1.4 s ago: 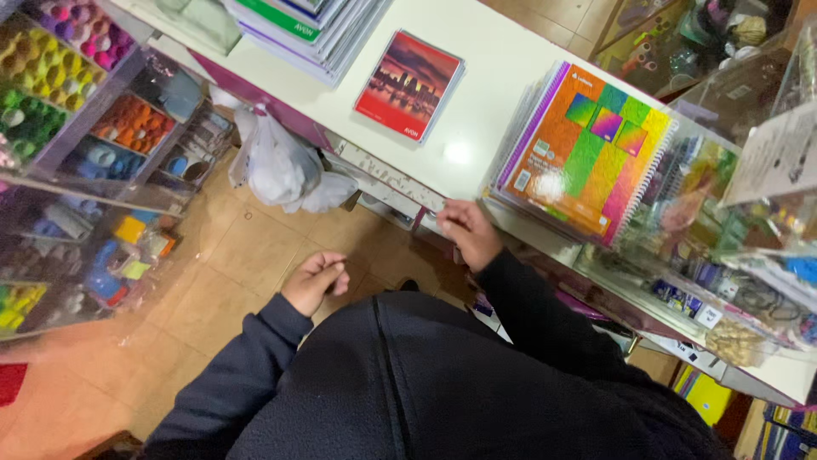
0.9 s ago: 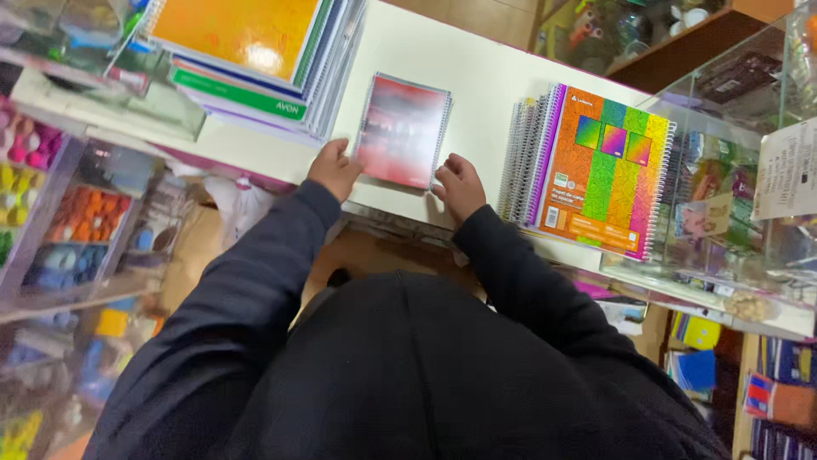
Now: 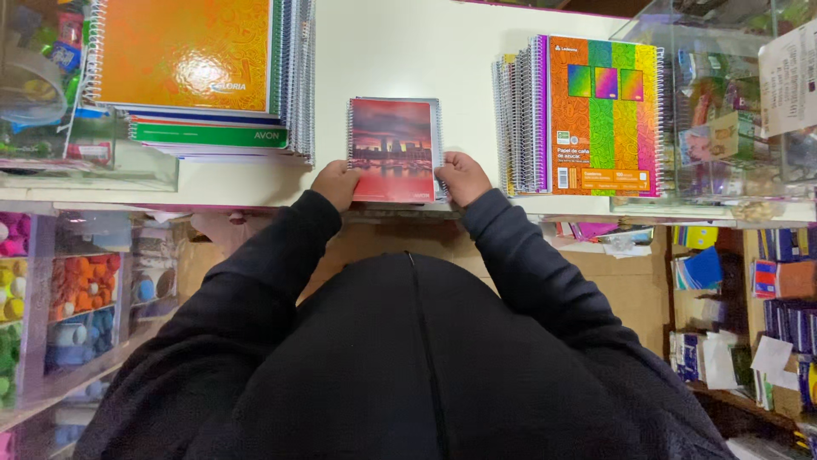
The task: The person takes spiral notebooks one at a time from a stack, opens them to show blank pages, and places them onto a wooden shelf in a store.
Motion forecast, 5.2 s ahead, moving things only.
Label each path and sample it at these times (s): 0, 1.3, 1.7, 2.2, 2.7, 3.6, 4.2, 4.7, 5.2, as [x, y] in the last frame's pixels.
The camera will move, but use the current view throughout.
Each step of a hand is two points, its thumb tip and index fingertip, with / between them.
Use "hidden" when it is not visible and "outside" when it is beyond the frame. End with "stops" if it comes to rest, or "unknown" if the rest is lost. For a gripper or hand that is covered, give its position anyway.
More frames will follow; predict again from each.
blue cloud-cover spiral notebook: hidden hidden hidden hidden [459, 140] [432, 172] [450, 205] [420, 278] [575, 386]
purple mountain-cover spiral notebook: hidden [401, 160] [406, 162] [421, 165] [404, 161] [388, 151] stops
red city-skyline spiral notebook: [392, 149] [361, 112] hidden hidden hidden hidden hidden hidden hidden
left hand: [359, 172]/[355, 165] [391, 192]/[365, 169] [397, 221]/[390, 184] [400, 222]/[396, 206] [388, 215]/[382, 199] [415, 228]/[417, 204] [422, 227]/[404, 189] [414, 318]/[389, 256] [555, 395]/[551, 331]
right hand: [439, 172]/[437, 163] [427, 190]/[439, 153] [440, 201]/[451, 186] [465, 195]/[452, 177] [473, 177]/[468, 158] [457, 188]/[471, 161] [480, 240]/[461, 234] [452, 327]/[445, 323] [593, 431]/[581, 410]

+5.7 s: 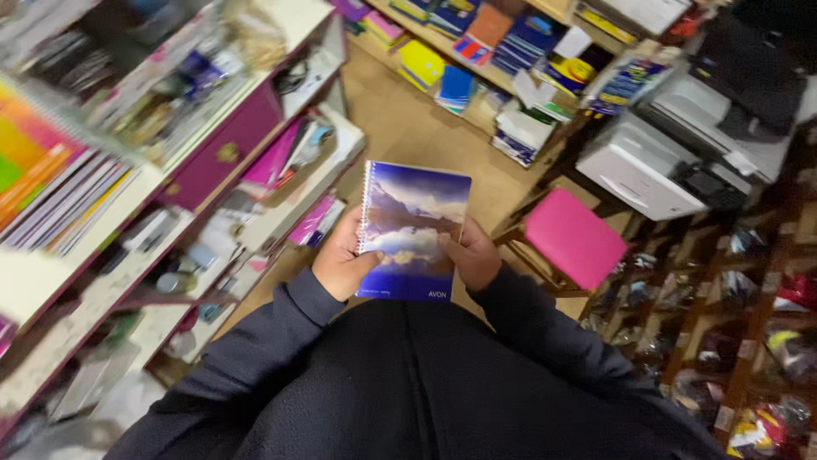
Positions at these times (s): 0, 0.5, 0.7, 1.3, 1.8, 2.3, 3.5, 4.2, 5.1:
blue cloud-cover spiral notebook: [412, 231] [479, 131] [487, 73] outside outside outside outside outside hidden
left hand: [381, 255]/[369, 195] [436, 154]/[437, 135] [435, 99]/[439, 99] [475, 13]/[477, 12] outside outside outside [430, 38]/[429, 45] [272, 310]/[270, 311]
right hand: [435, 251]/[432, 224] [499, 146]/[501, 135] [517, 87]/[519, 78] outside outside outside outside outside [295, 231]/[287, 237]

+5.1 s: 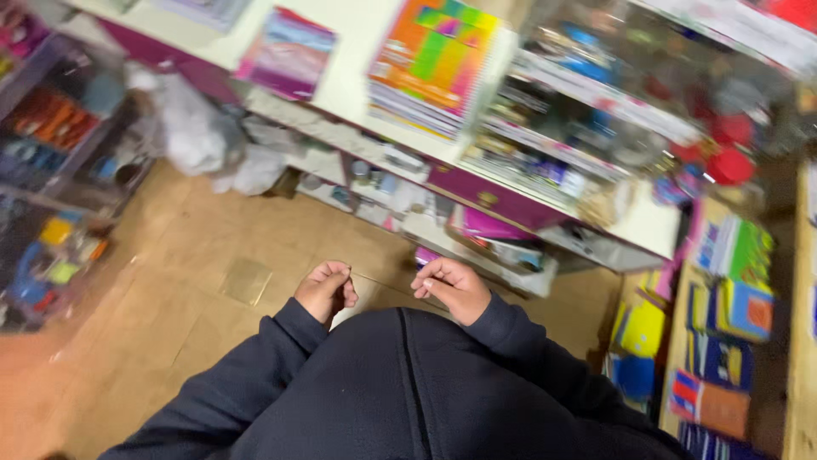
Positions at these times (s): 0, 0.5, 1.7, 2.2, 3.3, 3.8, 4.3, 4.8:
purple mountain-cover spiral notebook: [291, 54] [291, 54] [301, 53] [262, 69] [450, 377] [595, 455] [771, 454] outside
left hand: [349, 272]/[348, 269] [260, 226]/[262, 223] [274, 88]/[276, 88] [237, 104]/[237, 99] [410, 337]/[441, 327] [556, 391]/[594, 393] [714, 389]/[743, 412] [784, 381]/[794, 378]
right hand: [426, 282]/[419, 275] [349, 183]/[343, 178] [321, 104]/[338, 95] [311, 124]/[314, 121] [437, 409]/[475, 401] outside outside outside

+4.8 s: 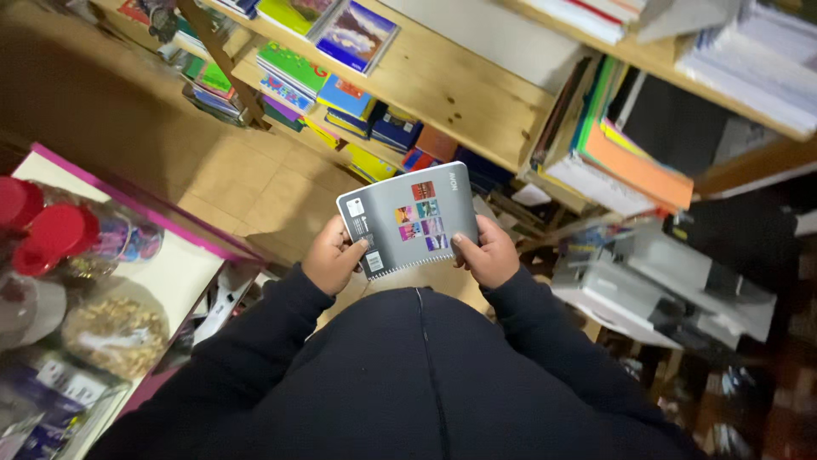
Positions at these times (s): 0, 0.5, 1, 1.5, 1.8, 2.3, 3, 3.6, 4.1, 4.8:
purple mountain-cover spiral notebook: [408, 220] [372, 114] [350, 35] [355, 47] [353, 43] [358, 38] stops
left hand: [367, 240]/[367, 225] [355, 147]/[349, 139] [339, 69]/[334, 62] [337, 71]/[336, 74] [333, 70]/[334, 76] [355, 136]/[351, 140] [343, 322]/[345, 321] outside outside outside
right hand: [457, 235]/[456, 225] [461, 167]/[458, 151] [431, 129]/[430, 121] [431, 132]/[432, 125] [436, 141]/[435, 134] [452, 153]/[447, 143] [417, 299]/[402, 295] outside outside outside

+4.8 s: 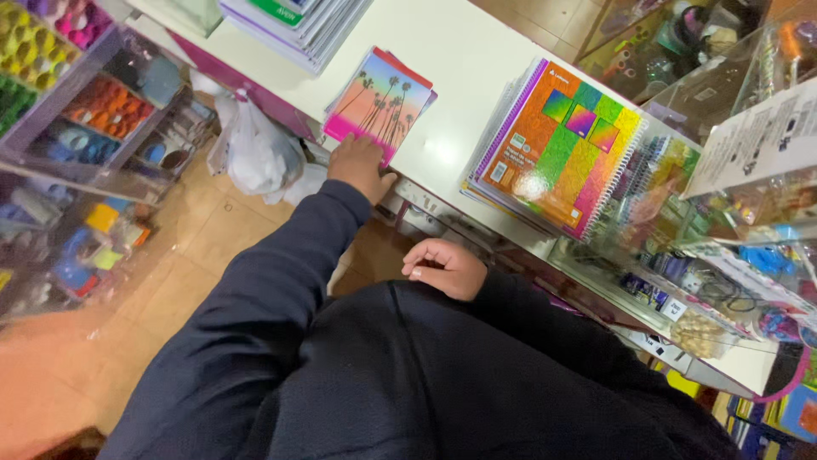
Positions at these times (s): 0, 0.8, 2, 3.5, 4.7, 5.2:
pink palm-tree spiral notebook: [379, 106] [357, 97] [364, 181] outside outside outside
left hand: [394, 175]/[382, 156] [296, 104]/[292, 107] [348, 197]/[361, 178] outside outside outside
right hand: [413, 271]/[404, 263] [386, 181]/[406, 172] [352, 231]/[365, 210] outside outside outside

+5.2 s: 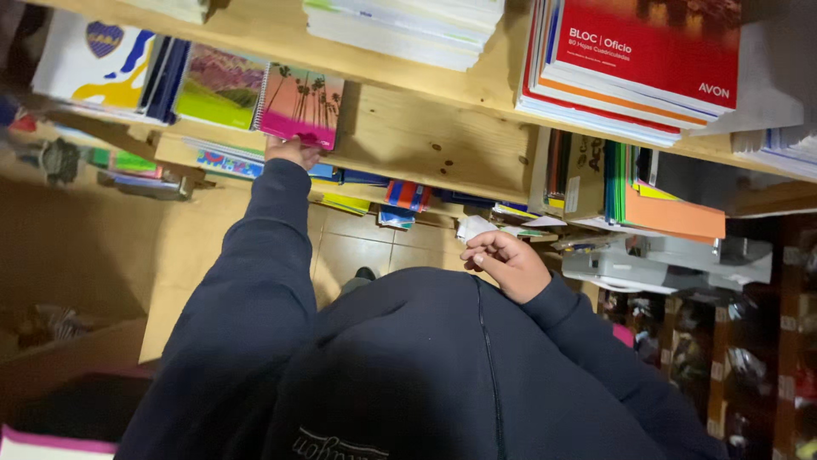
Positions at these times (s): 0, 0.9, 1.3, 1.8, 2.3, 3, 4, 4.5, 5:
pink palm-tree spiral notebook: [300, 106] [318, 107] [318, 107] [318, 107] [318, 107] hidden hidden hidden hidden
left hand: [297, 140]/[290, 125] [319, 188]/[304, 178] [389, 295]/[385, 292] [415, 452]/[406, 445] outside outside outside outside outside
right hand: [477, 260]/[470, 244] [495, 266]/[486, 252] [509, 304]/[497, 293] [499, 453]/[483, 454] outside outside outside outside outside

